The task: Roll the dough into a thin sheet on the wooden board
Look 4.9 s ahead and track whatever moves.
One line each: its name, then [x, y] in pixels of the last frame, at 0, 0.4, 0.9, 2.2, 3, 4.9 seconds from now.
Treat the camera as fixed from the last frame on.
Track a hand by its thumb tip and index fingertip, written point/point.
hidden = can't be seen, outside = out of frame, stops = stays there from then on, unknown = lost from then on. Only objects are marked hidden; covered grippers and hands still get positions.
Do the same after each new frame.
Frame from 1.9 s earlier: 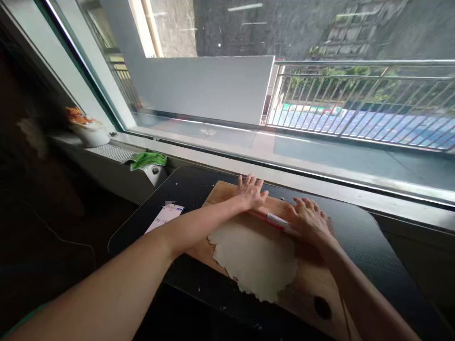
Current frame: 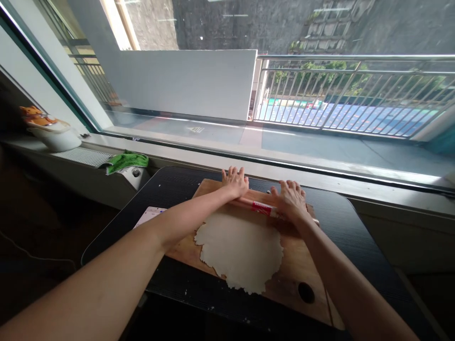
left hand: [247, 177]/[245, 168] [247, 181]/[247, 172] [247, 173]/[248, 165] [246, 188]/[249, 174] [247, 186]/[249, 175] unknown
right hand: [274, 186]/[279, 182] [272, 192]/[273, 188] [273, 186]/[276, 182] [269, 197]/[270, 192] [268, 195]/[268, 192] unknown

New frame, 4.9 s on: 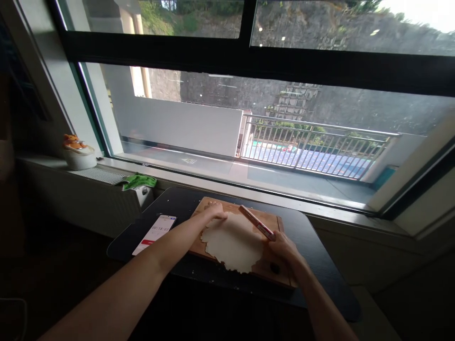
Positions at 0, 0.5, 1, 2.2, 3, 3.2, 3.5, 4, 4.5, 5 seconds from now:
wooden rolling pin with red label: hidden [268, 233] [268, 234] [243, 221] [236, 225] [236, 220] [233, 226] [229, 226] [232, 224] [231, 229]

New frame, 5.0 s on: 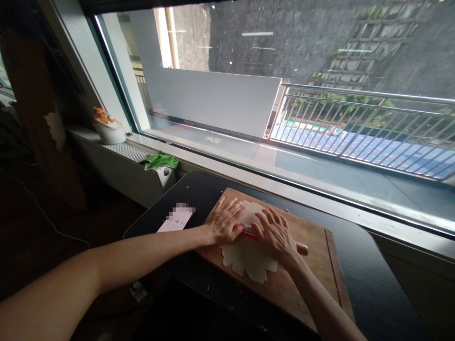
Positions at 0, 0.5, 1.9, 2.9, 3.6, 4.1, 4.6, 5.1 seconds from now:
wooden rolling pin with red label: [259, 236] [261, 230] [262, 222] [262, 216] [260, 222] [261, 222] [259, 225] [258, 211]
left hand: [244, 222]/[248, 206] [246, 203]/[245, 192] [245, 196]/[243, 186] [246, 185]/[244, 177] [244, 193]/[243, 184] [246, 193]/[245, 183] [245, 197]/[245, 184] [224, 177]/[226, 179]
right hand: [255, 221]/[255, 212] [256, 215]/[259, 207] [261, 207]/[262, 200] [261, 197]/[265, 193] [255, 206]/[259, 199] [257, 204]/[262, 196] [252, 209]/[256, 199] [267, 201]/[266, 200]

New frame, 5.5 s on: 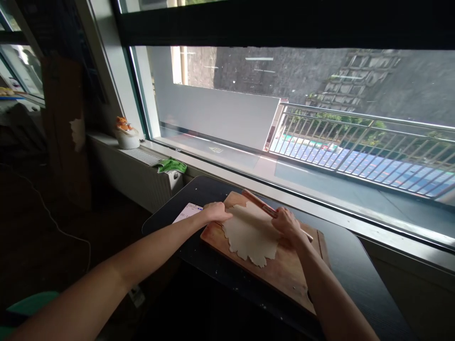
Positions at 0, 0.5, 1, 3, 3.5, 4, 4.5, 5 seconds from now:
wooden rolling pin with red label: [274, 214] [270, 210] [288, 223] hidden hidden [286, 227] [289, 224] [286, 238]
pale sheet of dough: [250, 232] [251, 234] [258, 235] [251, 226] [255, 224] [252, 223] [251, 221] [249, 234]
left hand: [230, 216]/[222, 215] [228, 220]/[227, 218] [240, 213]/[237, 216] [246, 205]/[249, 202] [257, 229]/[259, 220] [254, 256]/[253, 247] [263, 235]/[266, 236] [238, 248]/[240, 251]
right hand: [275, 220]/[273, 215] [266, 217]/[269, 212] [281, 230]/[280, 223] unknown

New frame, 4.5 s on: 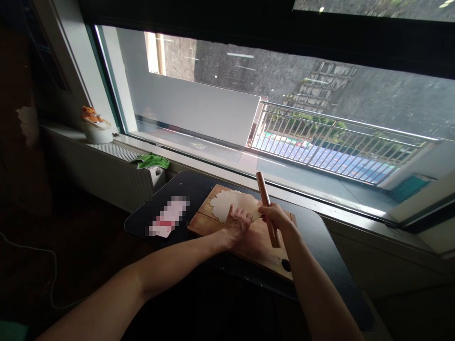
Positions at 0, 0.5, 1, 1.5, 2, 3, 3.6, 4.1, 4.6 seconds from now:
wooden rolling pin with red label: [268, 209] [265, 221] [263, 249] [263, 241] [264, 242] [239, 217] [245, 223] [249, 227] [249, 227]
pale sheet of dough: [235, 208] [234, 219] stops
left hand: [246, 221]/[249, 221] [224, 233]/[226, 236] [246, 228]/[249, 220] [249, 227]/[253, 216] [253, 220]/[255, 210] [233, 203]/[233, 197] [239, 220]/[239, 207] [241, 218]/[241, 206] [245, 216]/[242, 205]
right hand: [259, 210]/[260, 207] [257, 222]/[261, 224] [257, 243]/[258, 243] [262, 231]/[261, 226] [263, 228]/[265, 218] [250, 199]/[252, 192] [255, 212]/[255, 204] [254, 212]/[254, 205] [256, 216]/[254, 210]

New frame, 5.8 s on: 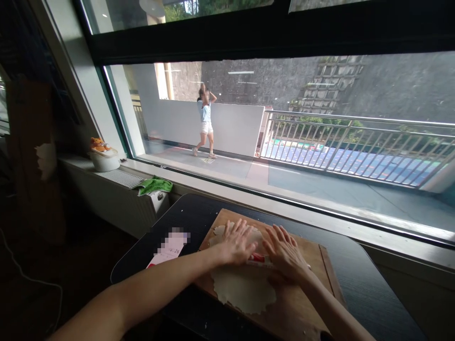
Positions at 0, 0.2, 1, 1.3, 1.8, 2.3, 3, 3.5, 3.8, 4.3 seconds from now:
wooden rolling pin with red label: [263, 260] [267, 268] [266, 277] [262, 261] [264, 274] [267, 277] [264, 263] [268, 274] [264, 262] [263, 257]
left hand: [257, 247]/[252, 229] [259, 256]/[257, 234] [258, 259]/[256, 240] [256, 242]/[251, 226] [258, 261]/[257, 241] [260, 266]/[260, 242] [256, 247]/[253, 229] [257, 256]/[256, 237] [256, 245]/[252, 230] [254, 239]/[252, 225]
right hand: [266, 244]/[266, 232] [266, 253]/[264, 240] [268, 253]/[269, 240] [268, 237]/[270, 227] [271, 249]/[270, 238] [274, 253]/[273, 243] [271, 240]/[276, 227] [271, 250]/[275, 236] [270, 240]/[277, 230] [270, 235]/[276, 224]

